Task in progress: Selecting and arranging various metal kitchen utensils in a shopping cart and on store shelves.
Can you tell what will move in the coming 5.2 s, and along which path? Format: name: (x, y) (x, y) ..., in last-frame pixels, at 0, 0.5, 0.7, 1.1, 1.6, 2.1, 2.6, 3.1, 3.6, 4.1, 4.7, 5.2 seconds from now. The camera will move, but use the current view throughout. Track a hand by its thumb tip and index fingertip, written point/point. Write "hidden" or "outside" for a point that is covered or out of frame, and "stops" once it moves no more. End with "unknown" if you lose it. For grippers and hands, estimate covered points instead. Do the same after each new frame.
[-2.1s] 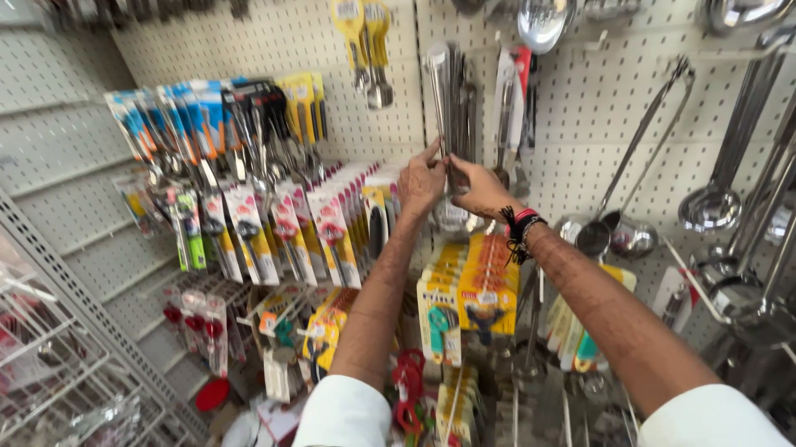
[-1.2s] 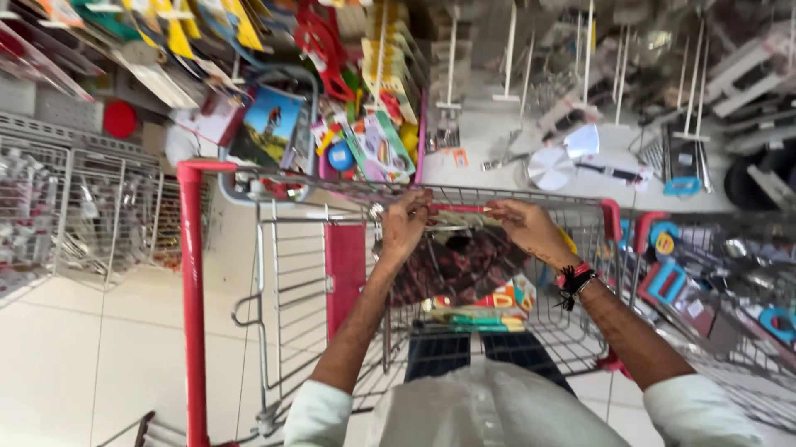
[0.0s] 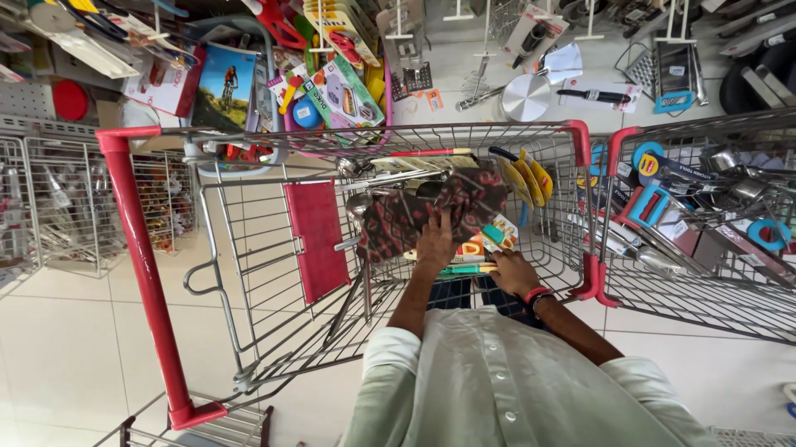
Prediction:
dark red-patterned cloth: (429, 209) (402, 216) (353, 235) (321, 272) (301, 287) (281, 301) (257, 328) (273, 312) (355, 236) (355, 233) (337, 233) (334, 181)
large steel cup ladle: hidden hidden hidden (365, 214) (365, 214) (365, 214) (371, 228) (395, 244) (435, 281) (386, 259) (399, 223) (411, 192)
left hand: (457, 243)/(444, 205) (385, 237)/(390, 233) (348, 255)/(353, 247) (303, 288)/(315, 278) (279, 307)/(282, 295) (274, 313)/(270, 304) (241, 326)/(236, 309) (292, 275)/(289, 263) (415, 249)/(402, 225) (347, 219)/(358, 212) (430, 231)/(421, 195) (368, 194)/(385, 181)
right hand: (491, 274)/(492, 260) (477, 250)/(473, 231) (450, 231)/(443, 218) (415, 243)/(407, 222) (409, 269)/(394, 240) (375, 294)/(375, 291) (399, 247)/(389, 251) (461, 267)/(453, 279) (481, 322)/(491, 322) (487, 317)/(483, 314) (460, 273)/(464, 264) (461, 261)/(458, 266)

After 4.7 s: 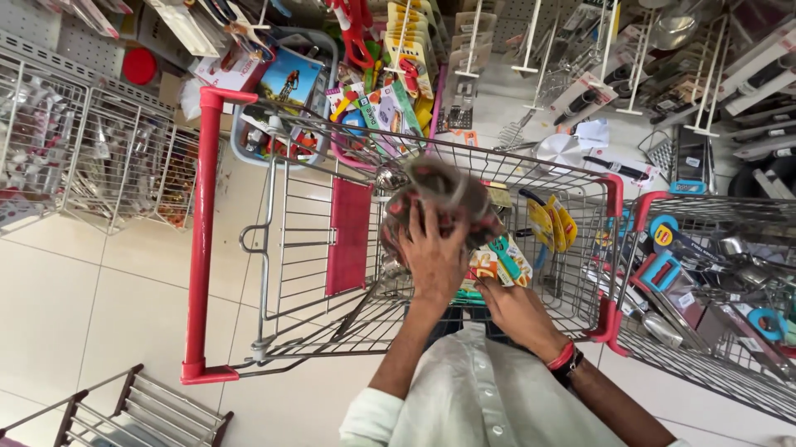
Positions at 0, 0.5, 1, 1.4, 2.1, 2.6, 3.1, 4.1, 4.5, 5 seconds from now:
dark red-patterned cloth: (442, 199) (429, 169) (409, 159) (414, 175) (444, 268) (418, 204) (425, 178) (443, 196) (447, 204) (463, 186)
large steel cup ladle: (433, 233) (450, 208) (434, 217) (481, 174) (452, 194) (450, 185) (467, 179) (509, 190) (503, 198) (522, 213)
left hand: (462, 246)/(465, 210) (411, 201)/(425, 195) (402, 190)/(402, 181) (429, 210)/(418, 200) (454, 232)/(454, 212) (458, 238)/(446, 202) (488, 198)/(482, 185) (518, 226)/(518, 198) (494, 216)/(503, 206) (489, 205)/(504, 218)
right hand: (480, 291)/(484, 285) (485, 279)/(479, 284) (477, 276)/(465, 292) (492, 232)/(491, 217) (478, 249)/(474, 236) (471, 249)/(467, 227) (499, 208)/(522, 171) (531, 193)/(519, 158) (512, 210)/(517, 168) (515, 236)/(531, 171)

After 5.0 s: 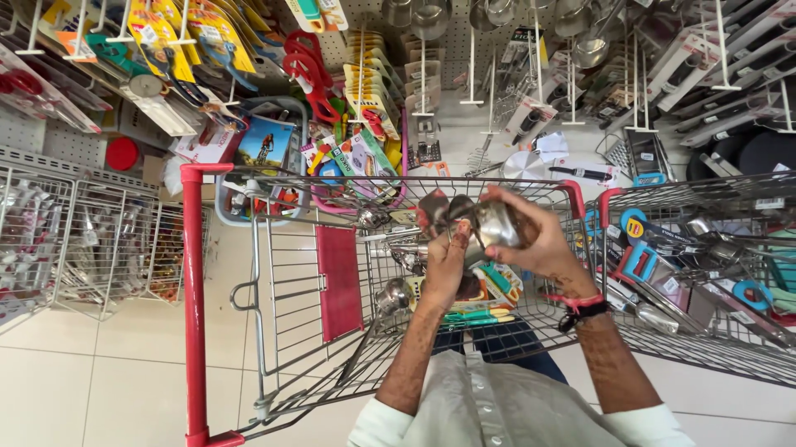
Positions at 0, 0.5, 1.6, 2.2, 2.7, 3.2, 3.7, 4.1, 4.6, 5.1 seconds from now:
dark red-patterned cloth: (438, 215) (408, 230) (409, 247) (402, 221) (475, 267) (415, 228) (470, 265) (429, 249) (428, 245) (423, 249)
large steel cup ladle: (495, 228) (524, 243) (523, 294) (560, 299) (517, 294) (522, 307) (519, 298) (516, 302) (482, 317) (461, 272)
left hand: (464, 228)/(482, 236) (414, 232)/(425, 236) (380, 216)/(364, 211) (353, 213)/(345, 209) (479, 274)/(464, 267) (387, 215)/(371, 217) (482, 280)/(470, 265) (432, 251)/(413, 233) (399, 224)/(402, 214) (427, 170)/(439, 167)
right hand: (491, 252)/(493, 190) (514, 247)/(535, 223) (552, 284)/(525, 281) (601, 293)/(530, 284) (557, 290)/(510, 280) (558, 297)/(508, 294) (554, 292)/(516, 283) (547, 297)/(509, 287) (483, 353)/(491, 288) (466, 297)/(465, 243)

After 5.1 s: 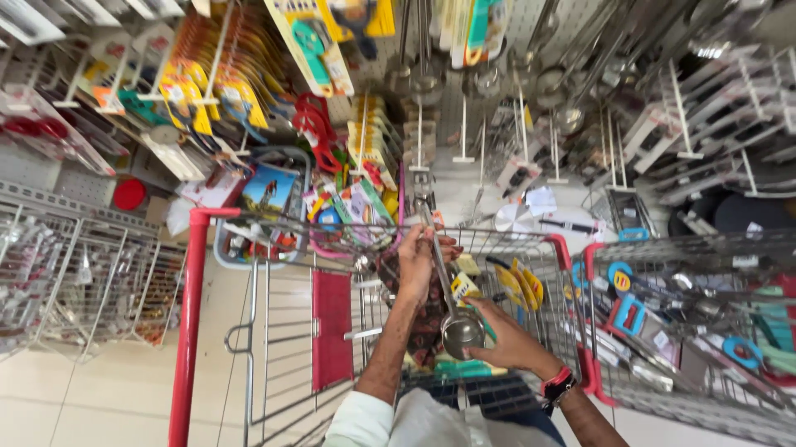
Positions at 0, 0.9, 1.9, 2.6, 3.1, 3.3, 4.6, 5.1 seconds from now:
large steel cup ladle: (460, 328) (426, 147) (413, 133) (416, 138) (419, 130) (426, 109) stops
left hand: (427, 230)/(438, 227) (429, 12)/outside outside outside outside outside (416, 151)/(409, 134) (416, 285)/(410, 275)
right hand: (465, 353)/(464, 299) outside outside outside outside outside (452, 87)/(444, 59) (464, 234)/(458, 225)

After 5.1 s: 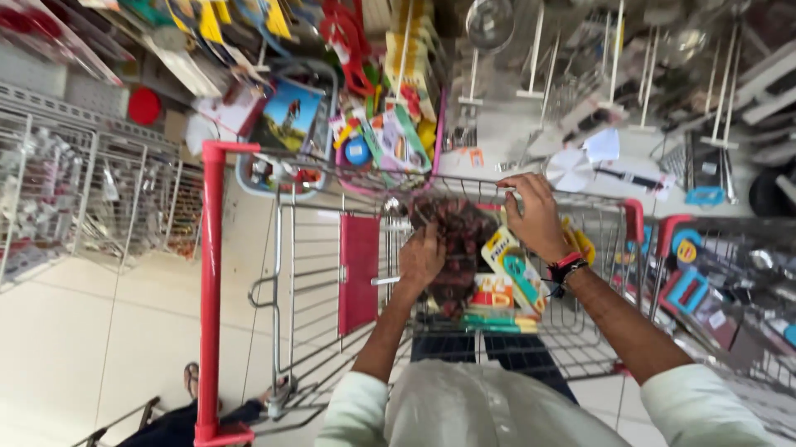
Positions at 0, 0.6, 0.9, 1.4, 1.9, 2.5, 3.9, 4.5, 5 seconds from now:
dark red-patterned cloth: (454, 246) (453, 239) (452, 243) (383, 295) (366, 309) (361, 312) (434, 224) (458, 241) (438, 223)
small long-handled steel cup ladle: hidden hidden hidden (429, 293) (415, 293) (417, 292) (465, 287) (454, 226) (450, 285)
left hand: (441, 240)/(436, 228) (467, 286)/(444, 272) (458, 269)/(434, 257) (350, 302)/(357, 285) (327, 327)/(327, 310) (316, 330)/(323, 311) (415, 194)/(375, 189) (464, 222)/(425, 208) (412, 182)/(392, 183)
right hand: (508, 196)/(503, 185) (486, 283)/(483, 275) (483, 293)/(480, 288) (445, 307)/(431, 297) (422, 312)/(418, 304) (436, 309)/(435, 302) (463, 298)/(464, 285) (472, 294)/(466, 284) (465, 310)/(448, 293)

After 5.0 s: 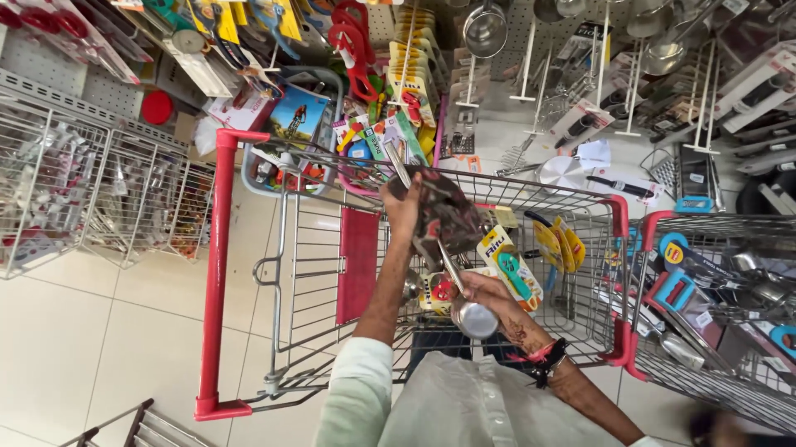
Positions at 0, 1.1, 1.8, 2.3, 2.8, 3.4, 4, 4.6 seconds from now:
dark red-patterned cloth: (442, 214) (446, 261) (447, 241) (462, 321) (460, 298) (474, 225) (496, 331) (452, 236)
small long-handled steel cup ladle: (453, 273) (466, 250) (509, 228) (497, 257) (493, 251) (487, 247) (479, 256) (485, 245)
left hand: (417, 176)/(398, 177) (433, 251)/(430, 235) (504, 253)/(473, 216) (461, 241)/(487, 250) (459, 236)/(465, 238) (501, 316)/(505, 290) (482, 302)/(483, 264) (505, 320)/(507, 286)
right hand: (466, 297)/(450, 282) (459, 282)/(463, 256) (497, 262)/(510, 237) (509, 252)/(492, 236) (528, 268)/(493, 251) (513, 253)/(501, 252) (500, 256)/(492, 247) (510, 249)/(500, 249)

